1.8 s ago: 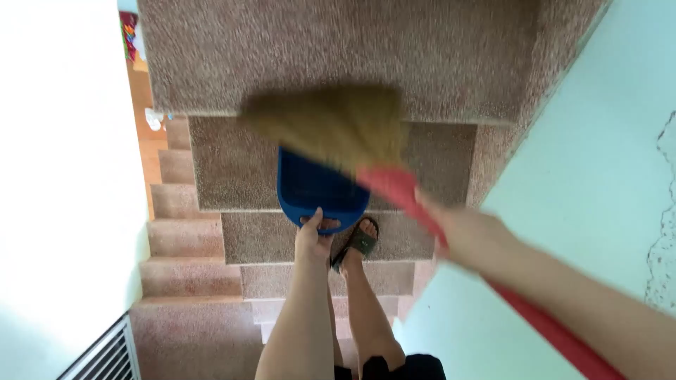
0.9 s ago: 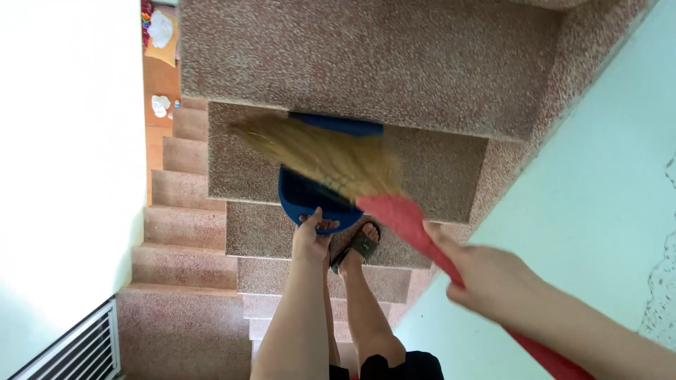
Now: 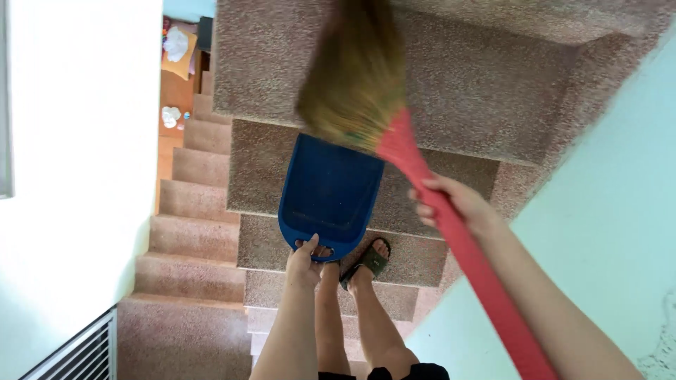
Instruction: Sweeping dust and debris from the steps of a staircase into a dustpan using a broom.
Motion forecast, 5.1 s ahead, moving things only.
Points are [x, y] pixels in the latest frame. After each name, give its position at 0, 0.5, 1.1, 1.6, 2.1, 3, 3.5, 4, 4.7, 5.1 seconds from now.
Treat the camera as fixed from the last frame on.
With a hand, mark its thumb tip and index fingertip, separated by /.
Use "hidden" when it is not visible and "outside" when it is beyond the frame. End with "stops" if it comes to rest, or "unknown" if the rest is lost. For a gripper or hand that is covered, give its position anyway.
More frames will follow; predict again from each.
blue plastic dustpan: [330, 194] [372, 199] [391, 205] [391, 205] [386, 202] [337, 200] [326, 181] [314, 182] [305, 189] [358, 215]
straw broom with red handle: [408, 158] [577, 205] [576, 182] [585, 179] [502, 191] [447, 227] [418, 148] [370, 91] [416, 244] [526, 283]
left hand: [316, 237]/[310, 237] [354, 236]/[348, 236] [373, 240]/[363, 235] [374, 241]/[366, 236] [371, 238]/[360, 232] [340, 228]/[334, 229] [325, 222]/[321, 224] [313, 223]/[309, 222] [299, 226]/[290, 225] [331, 248]/[325, 244]
right hand: [428, 182]/[415, 176] [597, 252]/[581, 223] [579, 247]/[598, 198] [587, 244]/[599, 198] [516, 246]/[522, 200] [489, 291]/[471, 220] [434, 195]/[429, 135] [397, 144]/[384, 74] [448, 320]/[434, 245] [527, 325]/[533, 299]

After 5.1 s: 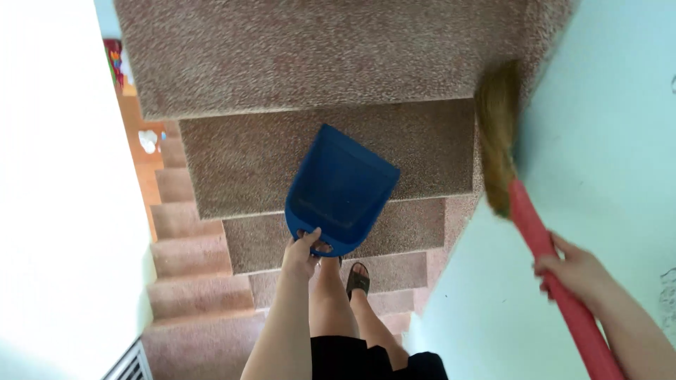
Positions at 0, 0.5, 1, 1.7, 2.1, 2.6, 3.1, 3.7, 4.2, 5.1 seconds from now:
blue plastic dustpan: [339, 190] [345, 189] [345, 222] [321, 235] [320, 242] [319, 256] [301, 278] [301, 272] [300, 272] [335, 265]
straw broom with red handle: [528, 217] [479, 222] [444, 232] [407, 229] [476, 227] [407, 250] [233, 255] [268, 280] [321, 227] [407, 231]
left hand: [318, 230]/[311, 228] [321, 230]/[314, 227] [325, 260]/[321, 258] [301, 274]/[297, 272] [301, 280]/[298, 278] [301, 293]/[297, 293] [296, 303]/[290, 301] [299, 302]/[295, 298] [288, 308]/[285, 307] [329, 302]/[324, 299]
right hand: [537, 262]/[539, 233] [486, 269]/[489, 235] [458, 273]/[455, 235] [419, 271]/[416, 243] [477, 256]/[479, 233] [421, 308]/[424, 257] [250, 273]/[240, 261] [286, 308]/[276, 281] [332, 241]/[325, 233] [426, 269]/[417, 226]

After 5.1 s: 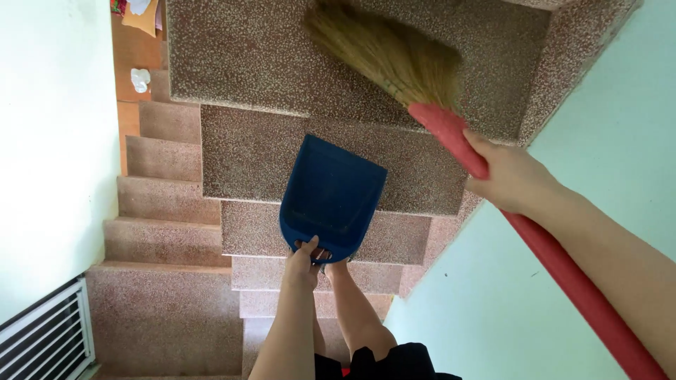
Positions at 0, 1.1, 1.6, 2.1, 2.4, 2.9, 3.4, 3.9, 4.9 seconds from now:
blue plastic dustpan: [332, 197] [325, 167] [326, 182] [333, 171] [334, 188] [356, 179] [374, 180] [366, 181] [334, 176]
straw broom with red handle: [452, 133] [452, 123] [405, 200] [474, 97] [409, 209] [513, 150] [530, 148] [552, 127] [482, 126]
left hand: [316, 238]/[309, 237] [321, 208]/[313, 207] [323, 208]/[318, 208] [323, 211]/[315, 207] [331, 212]/[322, 210] [345, 215]/[335, 211] [361, 215]/[352, 212] [354, 216]/[345, 218] [321, 212]/[313, 212]
right hand: [470, 186]/[468, 128] [476, 186]/[454, 131] [437, 251]/[416, 191] [473, 141]/[489, 87] [436, 267]/[423, 202] [512, 191]/[521, 152] [529, 209]/[543, 157] [556, 186]/[568, 129] [494, 187]/[503, 131]

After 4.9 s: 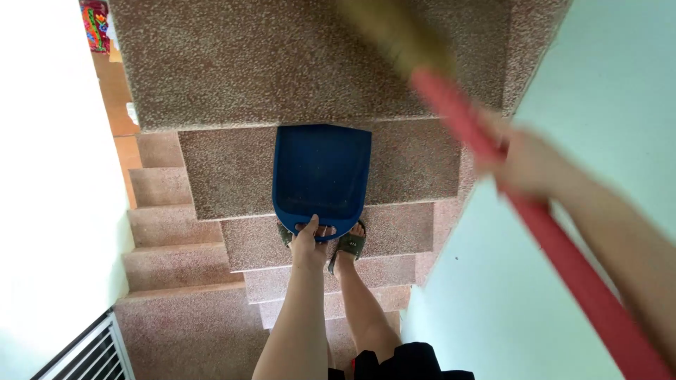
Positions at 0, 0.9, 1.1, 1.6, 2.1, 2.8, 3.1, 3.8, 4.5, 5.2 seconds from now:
blue plastic dustpan: [321, 179] [251, 181] [241, 181] [255, 186] [296, 203] [286, 276] [297, 265] [312, 269] [309, 262] [296, 255]
straw broom with red handle: [452, 106] [218, 70] [249, 146] [353, 193] [399, 240] [266, 239] [353, 245] [412, 235] [431, 231] [332, 203]
left hand: [314, 218]/[307, 219] [249, 223]/[243, 226] [241, 225]/[233, 227] [249, 236]/[243, 234] [287, 254]/[281, 249] [280, 315]/[275, 308] [285, 302]/[282, 297] [297, 302]/[292, 294] [296, 298]/[291, 292] [292, 289]/[288, 287]
right hand: [475, 167]/[476, 107] [242, 113]/[224, 40] [279, 188]/[249, 130] [387, 272]/[382, 206] [425, 305]/[422, 249] [276, 251]/[268, 243] [368, 266]/[360, 256] [414, 264]/[422, 235] [434, 261]/[439, 229] [340, 234]/[337, 189]

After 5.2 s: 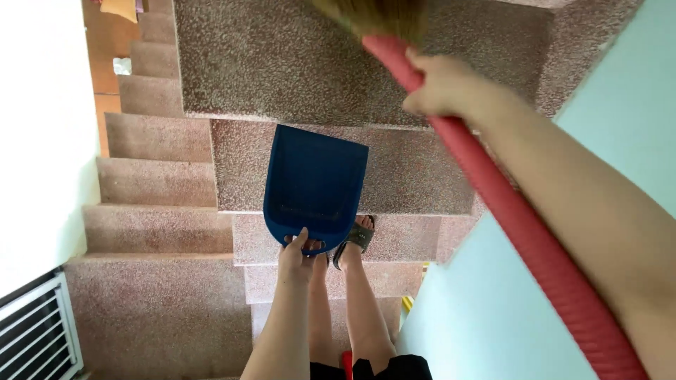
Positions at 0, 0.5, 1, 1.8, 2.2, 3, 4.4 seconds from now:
blue plastic dustpan: [314, 188] [303, 201] [300, 178] [263, 179] [281, 183] [330, 192] [316, 257]
straw broom with red handle: [404, 68] [399, 213] [380, 155] [295, 133] [495, 162] [437, 264] [403, 266]
left hand: [305, 230]/[298, 229] [302, 219]/[296, 221] [293, 223]/[285, 223] [262, 225]/[254, 229] [273, 229]/[267, 230] [315, 230]/[311, 230] [298, 291]/[293, 284]
right hand: [409, 118]/[411, 47] [449, 270]/[416, 201] [401, 205]/[389, 142] [320, 178]/[296, 114] [532, 213]/[530, 188] [466, 319]/[468, 272] [411, 319]/[415, 269]

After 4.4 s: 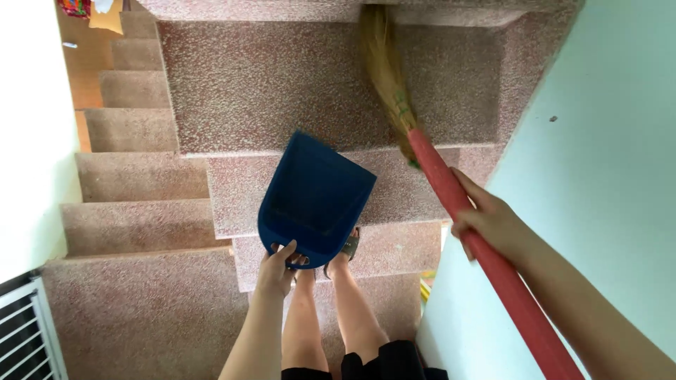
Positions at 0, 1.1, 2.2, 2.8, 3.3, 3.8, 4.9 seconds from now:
blue plastic dustpan: [315, 201] [303, 218] [332, 197] [315, 200] [299, 220] [307, 204] [263, 221]
straw broom with red handle: [431, 163] [407, 175] [426, 154] [415, 127] [381, 234] [491, 158] [291, 220]
left hand: [296, 242]/[290, 237] [282, 261]/[278, 258] [330, 236]/[319, 234] [317, 237]/[308, 237] [302, 241]/[295, 243] [299, 246]/[292, 246] [259, 251]/[251, 250]
right hand: [450, 229]/[447, 170] [445, 220]/[441, 174] [433, 207]/[429, 161] [429, 160]/[422, 103] [426, 284]/[400, 227] [483, 191]/[487, 152] [319, 275]/[297, 219]

